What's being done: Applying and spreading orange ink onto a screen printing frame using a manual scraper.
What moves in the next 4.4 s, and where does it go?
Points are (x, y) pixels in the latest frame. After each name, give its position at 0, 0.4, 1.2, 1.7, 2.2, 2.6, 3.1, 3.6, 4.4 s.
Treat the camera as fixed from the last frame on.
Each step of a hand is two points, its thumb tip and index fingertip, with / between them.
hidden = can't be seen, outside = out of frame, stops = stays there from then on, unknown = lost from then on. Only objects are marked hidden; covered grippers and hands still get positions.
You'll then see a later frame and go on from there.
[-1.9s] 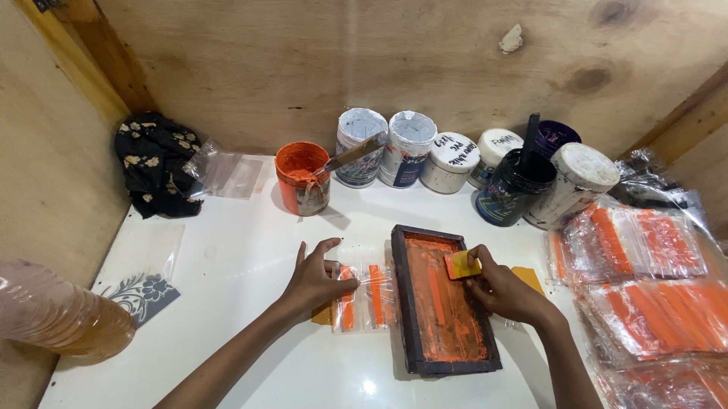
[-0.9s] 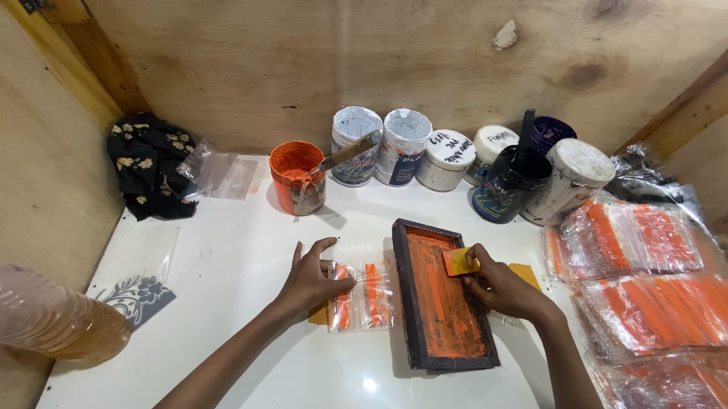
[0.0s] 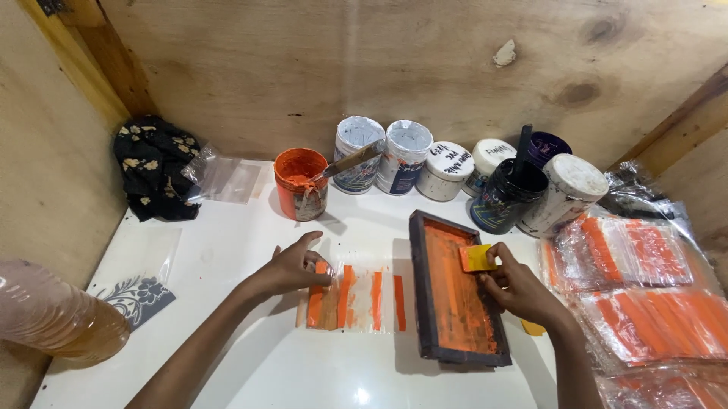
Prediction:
black screen printing frame: (458, 289) (449, 293) (433, 306) stops
yellow scraper: (477, 258) (467, 260) (452, 269) (453, 270) (452, 268) (451, 257) (441, 251) (435, 253) (433, 265)
clear plastic bag strip with orange stripes: (355, 300) (331, 303) stops
left hand: (340, 281)/(316, 237) (322, 258)/(301, 217) (310, 255)/(310, 238) (407, 349)/(400, 290) (413, 392)/(420, 312) (413, 386)/(403, 300) (411, 389)/(402, 299) (407, 389)/(401, 300) (410, 383)/(398, 299)
right hand: (485, 278)/(488, 267) (477, 281)/(480, 270) (457, 289)/(463, 277) (460, 286)/(465, 278) (458, 273)/(467, 257) (463, 259)/(466, 238) (451, 255)/(448, 244) (447, 259)/(442, 246) (447, 277)/(439, 262)

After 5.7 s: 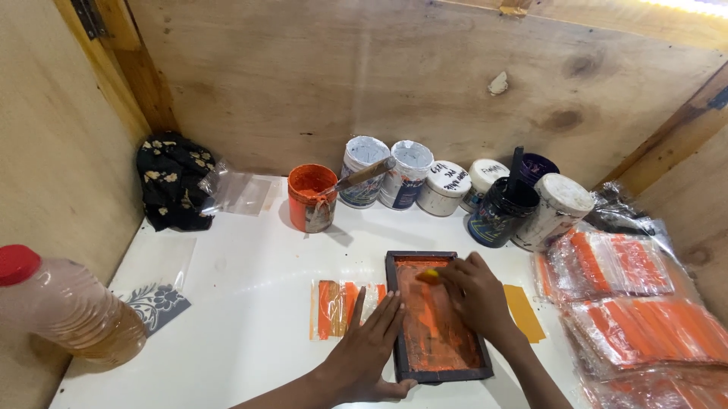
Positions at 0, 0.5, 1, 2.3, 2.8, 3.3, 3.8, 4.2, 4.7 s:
yellow scraper: (429, 276) (419, 265) (419, 288) (453, 294) (460, 275) (451, 282) stops
left hand: (416, 388)/(405, 307) (416, 389)/(407, 307) (416, 388)/(405, 306) (416, 390)/(406, 307) (332, 260)/(326, 279) (336, 262)/(339, 277) (345, 286)/(342, 268) stops
right hand: (442, 279)/(435, 269) (433, 269)/(427, 259) (439, 295)/(426, 284) (467, 291)/(453, 273) (471, 272)/(466, 257) (462, 279)/(459, 261) (459, 284)/(459, 264) (462, 296)/(462, 255) (462, 298)/(456, 264)

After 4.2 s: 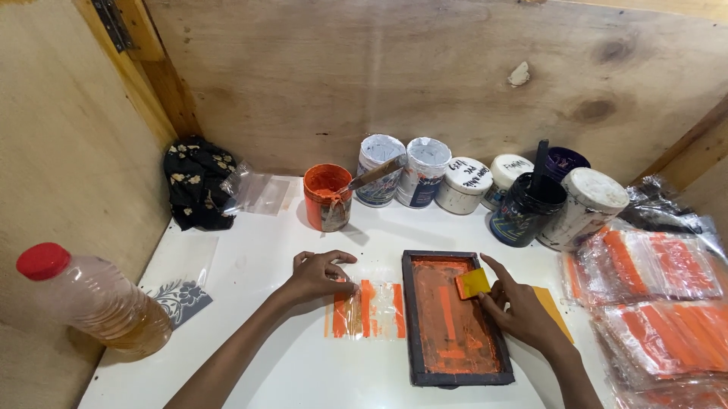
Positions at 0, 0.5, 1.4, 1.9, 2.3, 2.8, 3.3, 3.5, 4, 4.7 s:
black screen printing frame: (455, 317) (456, 317) (461, 316) (463, 315) (464, 313) (488, 298) (470, 292) (457, 299) (449, 308) (447, 309)
yellow scraper: (472, 284) (473, 284) (477, 284) (478, 285) (478, 284) (493, 274) (486, 265) (474, 269) (466, 275) (464, 276)
clear plastic bag strip with orange stripes: (365, 309) (365, 309) (370, 308) (369, 307) (369, 306) (367, 302) (341, 296) stops
left hand: (355, 285)/(355, 266) (355, 288)/(355, 264) (353, 293)/(357, 265) (351, 292)/(356, 266) (352, 292)/(357, 265) (329, 283)/(335, 257) (321, 260)/(314, 241) (364, 257)/(362, 243) (433, 378)/(439, 357) (437, 381)/(421, 308)
right hand: (481, 298)/(482, 255) (481, 301)/(475, 265) (486, 300)/(484, 285) (487, 300)/(484, 285) (488, 299)/(485, 285) (508, 295)/(502, 273) (499, 284)/(493, 262) (486, 286)/(481, 268) (476, 292)/(471, 274) (475, 293)/(469, 273)

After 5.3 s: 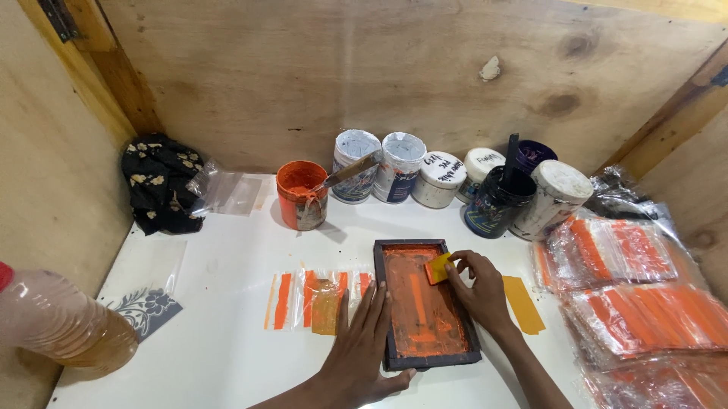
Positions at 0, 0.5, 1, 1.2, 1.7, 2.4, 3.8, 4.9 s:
yellow scraper: (439, 268) (434, 245) (425, 250) (423, 255) (415, 286) (429, 310) (416, 270) (450, 267)
left hand: (418, 374)/(393, 293) (417, 372)/(390, 293) (416, 368)/(388, 292) (417, 369)/(388, 292) (415, 370)/(386, 293) (415, 369)/(388, 295) (414, 356)/(390, 291) (296, 263)/(310, 266)
right hand: (448, 267)/(450, 258) (443, 246)/(437, 233) (432, 253)/(430, 244) (430, 261)/(428, 251) (427, 293)/(421, 282) (448, 316)/(439, 303) (415, 269)/(418, 257) (461, 261)/(459, 245)

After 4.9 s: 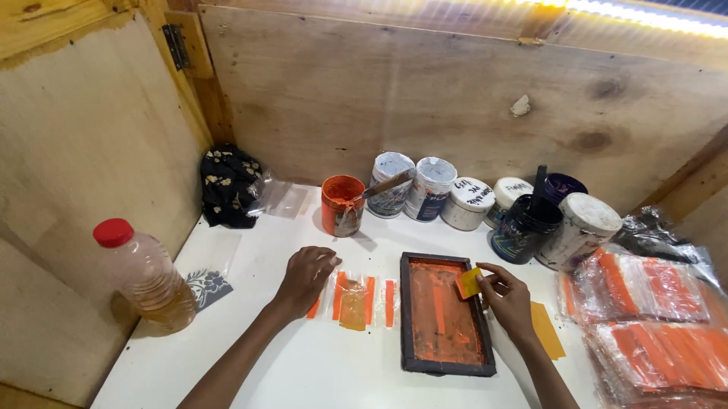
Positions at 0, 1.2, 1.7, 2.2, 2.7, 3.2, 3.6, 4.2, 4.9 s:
black screen printing frame: (445, 312) (444, 313) (445, 313) (448, 314) (449, 311) (450, 311) (456, 309) (484, 293) (344, 310)
yellow scraper: (469, 283) (466, 286) (467, 288) (467, 289) (469, 288) (469, 288) (472, 287) (493, 274) (364, 275)
clear plastic bag strip with orange stripes: (355, 300) (352, 302) (348, 302) (349, 302) (350, 301) (351, 301) (362, 304) (377, 308) (373, 312)
left hand: (330, 259)/(341, 265) (335, 279)/(334, 252) (332, 279)/(329, 249) (330, 282)/(328, 249) (330, 283)/(329, 250) (328, 286)/(327, 251) (329, 285)/(328, 253) (334, 282)/(335, 277) (267, 206)/(279, 206)
right hand: (479, 277)/(479, 263) (465, 295)/(467, 262) (471, 301)/(460, 278) (472, 300)/(465, 288) (474, 298)/(467, 287) (478, 304)/(469, 285) (479, 307)/(470, 288) (503, 289)/(492, 270) (372, 284)/(360, 270)

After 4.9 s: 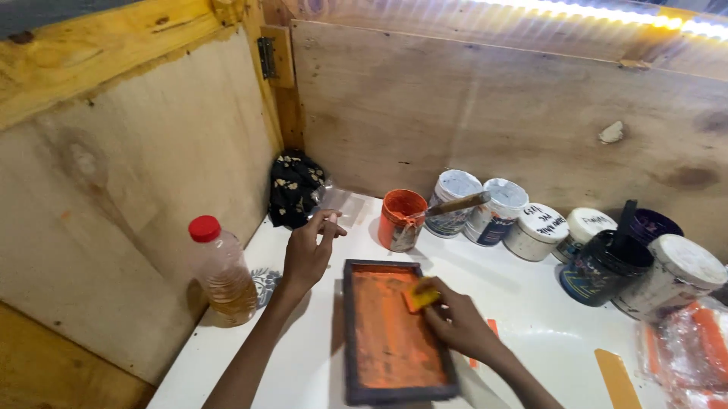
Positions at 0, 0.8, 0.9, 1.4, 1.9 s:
black screen printing frame: (396, 329) (312, 276) stops
yellow scraper: (420, 297) (348, 259) (357, 262) (360, 256) (360, 256)
clear plastic bag strip with orange stripes: (489, 336) (489, 336) (489, 336) (430, 333) (434, 335)
left hand: (334, 216)/(343, 217) (364, 244)/(369, 240) (370, 254)/(371, 251) (383, 288)/(382, 295) (387, 300)/(381, 302)
right hand: (429, 307)/(416, 291) (365, 278)/(366, 264) (398, 286)/(395, 279) (532, 331)/(524, 320) (520, 330)/(511, 313)

